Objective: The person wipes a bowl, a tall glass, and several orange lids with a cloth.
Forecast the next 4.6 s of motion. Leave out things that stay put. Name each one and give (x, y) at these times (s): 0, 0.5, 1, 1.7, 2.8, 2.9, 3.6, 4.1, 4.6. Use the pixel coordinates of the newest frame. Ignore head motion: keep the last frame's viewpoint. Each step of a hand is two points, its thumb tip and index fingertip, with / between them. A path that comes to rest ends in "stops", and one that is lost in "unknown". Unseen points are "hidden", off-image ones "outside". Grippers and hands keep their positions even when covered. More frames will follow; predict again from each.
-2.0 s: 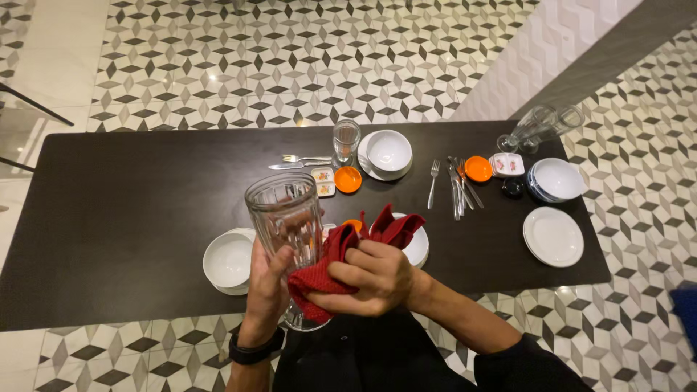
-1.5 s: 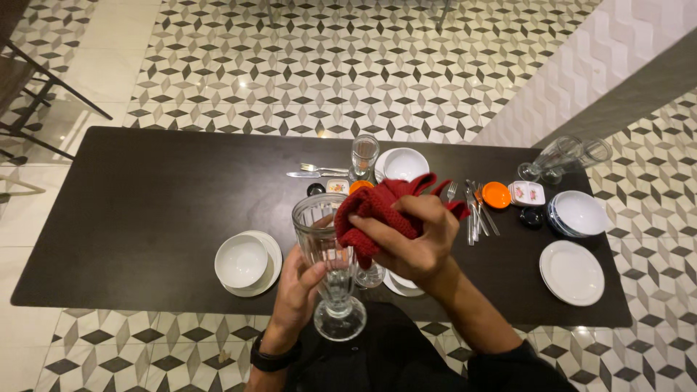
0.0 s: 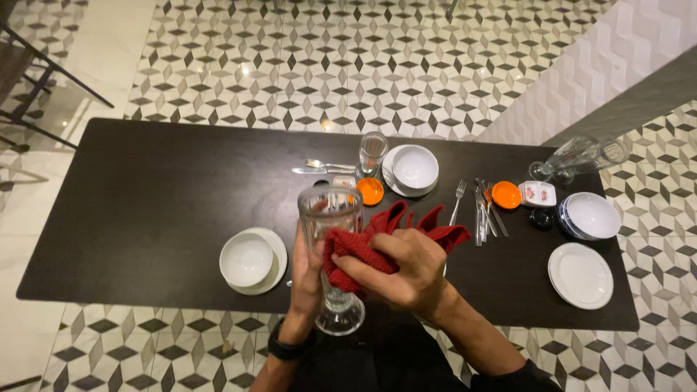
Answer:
tall ribbed footed glass: (332, 248) (332, 256) (310, 218) (341, 247) (323, 226) (323, 227) (306, 254) (264, 236) (252, 240)
red cloth: (370, 246) (374, 226) (352, 258) (375, 198) (356, 262) (352, 258) (333, 210) (295, 276) (265, 265)
left hand: (322, 243)/(328, 203) (327, 244)/(327, 208) (298, 210)/(308, 184) (332, 224)/(344, 198) (307, 215)/(317, 189) (303, 215)/(319, 192) (291, 227)/(296, 207) (236, 216)/(266, 202) (218, 223)/(257, 218)
right hand: (345, 265)/(340, 259) (351, 253)/(352, 228) (345, 293)/(334, 267) (357, 217)/(357, 193) (343, 304)/(336, 284) (341, 291)/(335, 277) (327, 230)/(318, 201) (298, 298)/(287, 279) (261, 295)/(250, 271)

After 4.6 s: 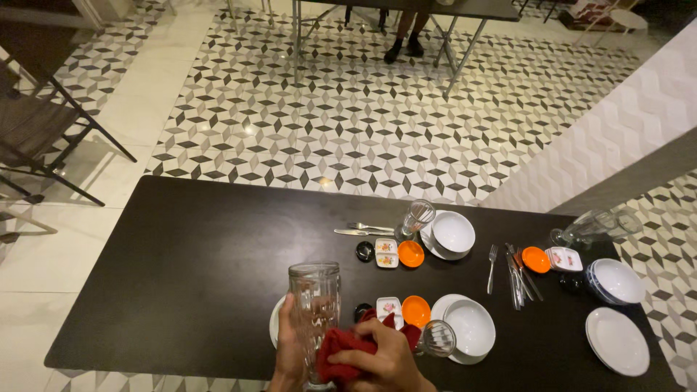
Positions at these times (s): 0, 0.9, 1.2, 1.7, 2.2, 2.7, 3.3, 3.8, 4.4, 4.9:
tall ribbed footed glass: (317, 316) (323, 309) (310, 274) (317, 280) (324, 291) (341, 291) (327, 267) (349, 302) (376, 318) (379, 315)
red cloth: (348, 348) (365, 298) (333, 315) (334, 335) (341, 328) (391, 285) (346, 353) (381, 359) (418, 308) (424, 321)
left hand: (287, 298)/(318, 291) (329, 307)/(339, 268) (295, 270)/(319, 246) (290, 267)/(321, 234) (305, 278)/(349, 252) (307, 276)/(359, 246) (301, 256)/(336, 227) (318, 263)/(367, 263) (385, 325)/(368, 274) (382, 305)/(364, 278)
right hand: (345, 382)/(337, 355) (343, 311)/(367, 273) (318, 330)/(326, 296) (317, 348)/(328, 322) (324, 344)/(337, 317) (374, 292)/(393, 269) (339, 367)/(341, 334) (368, 380)/(372, 349) (403, 329)/(409, 297) (413, 332)/(416, 300)

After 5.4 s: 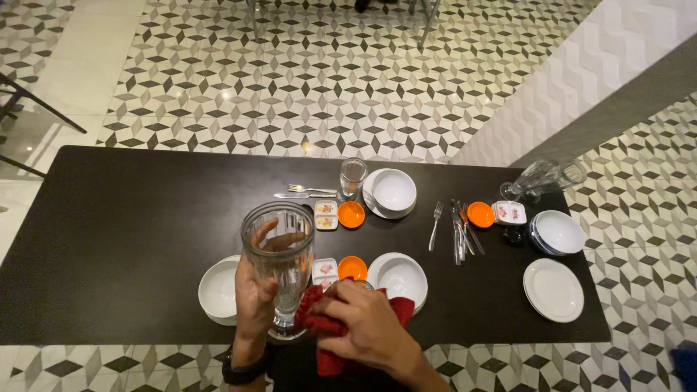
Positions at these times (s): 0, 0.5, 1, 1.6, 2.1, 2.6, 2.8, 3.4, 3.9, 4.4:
tall ribbed footed glass: (282, 261) (334, 266) (362, 271) (321, 271) (273, 273) (236, 256) (213, 261) (164, 296) (145, 266) (128, 177)
red cloth: (329, 323) (375, 307) (422, 232) (396, 248) (356, 290) (347, 308) (317, 294) (245, 246) (244, 313) (215, 266)
left hand: (273, 279)/(274, 221) (303, 258)/(307, 218) (369, 283)/(358, 232) (357, 300)/(334, 224) (317, 297)/(305, 235) (263, 260)/(278, 262) (240, 260)/(240, 254) (159, 332)/(212, 255) (184, 307)/(162, 227) (42, 167)/(129, 145)
right hand: (322, 343)/(317, 312) (359, 319)/(361, 297) (405, 239)/(421, 218) (389, 255)/(378, 207) (349, 281)/(337, 251) (344, 275)/(316, 272) (329, 277)/(303, 252) (246, 273)/(190, 273) (255, 289)/(228, 276) (221, 273)/(245, 238)

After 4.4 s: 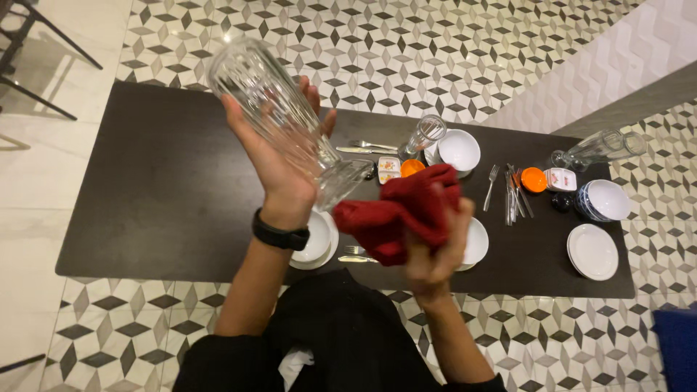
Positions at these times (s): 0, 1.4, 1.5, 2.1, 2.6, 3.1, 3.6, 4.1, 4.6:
tall ribbed footed glass: (285, 120) (274, 119) (280, 121) (318, 150) (343, 163) (304, 149) (254, 187) (256, 195) (263, 194)
red cloth: (401, 215) (397, 199) (401, 187) (351, 257) (348, 278) (346, 265) (441, 243) (437, 252) (435, 250)
left hand: (222, 103)/(276, 84) (209, 119)/(252, 70) (217, 115)/(261, 74) (329, 202)/(313, 121) (340, 197)/(348, 121) (286, 182)/(305, 110) (272, 200)/(245, 169) (274, 200)/(243, 184) (281, 201)/(249, 185)
right hand: (411, 221)/(433, 187) (367, 218)/(361, 218) (371, 200)/(364, 201) (372, 223)/(356, 209) (365, 246)/(353, 236) (363, 236)/(343, 221) (461, 237)/(450, 213) (457, 247)/(449, 223) (455, 245)/(447, 223)

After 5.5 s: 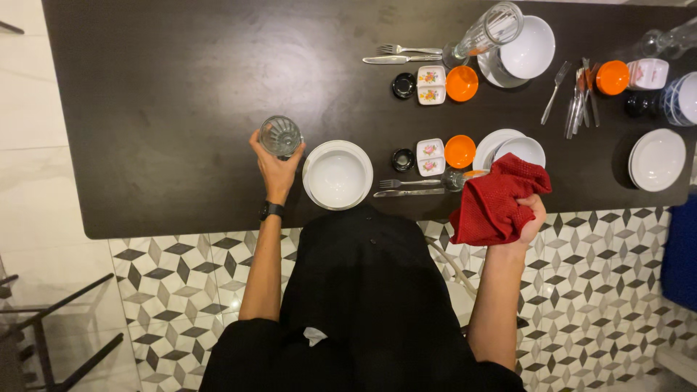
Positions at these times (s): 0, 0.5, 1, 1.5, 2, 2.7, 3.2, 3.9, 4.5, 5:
tall ribbed footed glass: (280, 138) (283, 139) (283, 179) (284, 198) (287, 205) (279, 201) (313, 211) stops
red cloth: (497, 201) (544, 218) (543, 233) (539, 222) (543, 216) (562, 220) (565, 204) (594, 158) (643, 143) outside
small round orange dish: (612, 77) (612, 77) (612, 77) (612, 77) (612, 77) (612, 77) (612, 77) (612, 77) (617, 54) (669, 77)
left hand: (304, 144)/(262, 127) (306, 145)/(264, 128) (303, 183)/(260, 169) (306, 204)/(264, 189) (307, 211)/(269, 195) (300, 209)/(275, 196) (300, 201)/(273, 202) (542, 62)/(523, 63) (579, 56)/(560, 60) (602, 78)/(595, 88)
right hand: (524, 200)/(516, 168) (570, 219)/(574, 190) (572, 235)/(577, 207) (562, 226)/(569, 200) (573, 215)/(578, 190) (594, 223)/(598, 204) (596, 205)/(596, 188) (614, 157)/(610, 138) (660, 147)/(658, 129) outside

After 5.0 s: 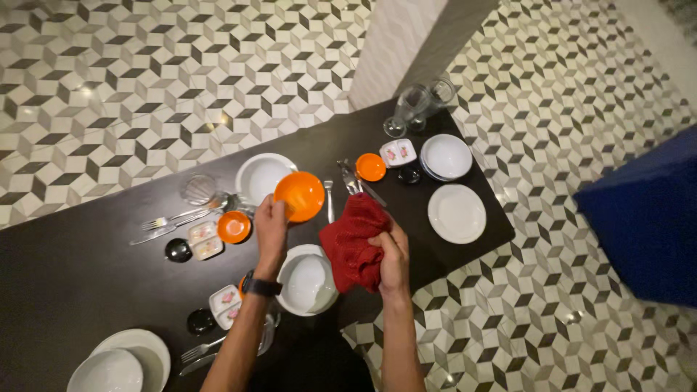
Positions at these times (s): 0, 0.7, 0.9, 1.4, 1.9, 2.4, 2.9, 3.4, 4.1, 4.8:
red cloth: (354, 242) (234, 298) (184, 329) outside outside outside outside outside outside outside
small round orange dish: (300, 196) (95, 380) outside outside outside outside outside outside outside outside
left hand: (280, 202)/(283, 211) (191, 290)/(202, 254) (148, 303)/(171, 273) (57, 372)/(87, 356) outside/(52, 387) outside outside outside outside/(57, 382) outside
right hand: (379, 237)/(371, 211) (235, 292)/(228, 258) (175, 325)/(171, 289) outside outside outside outside outside outside outside

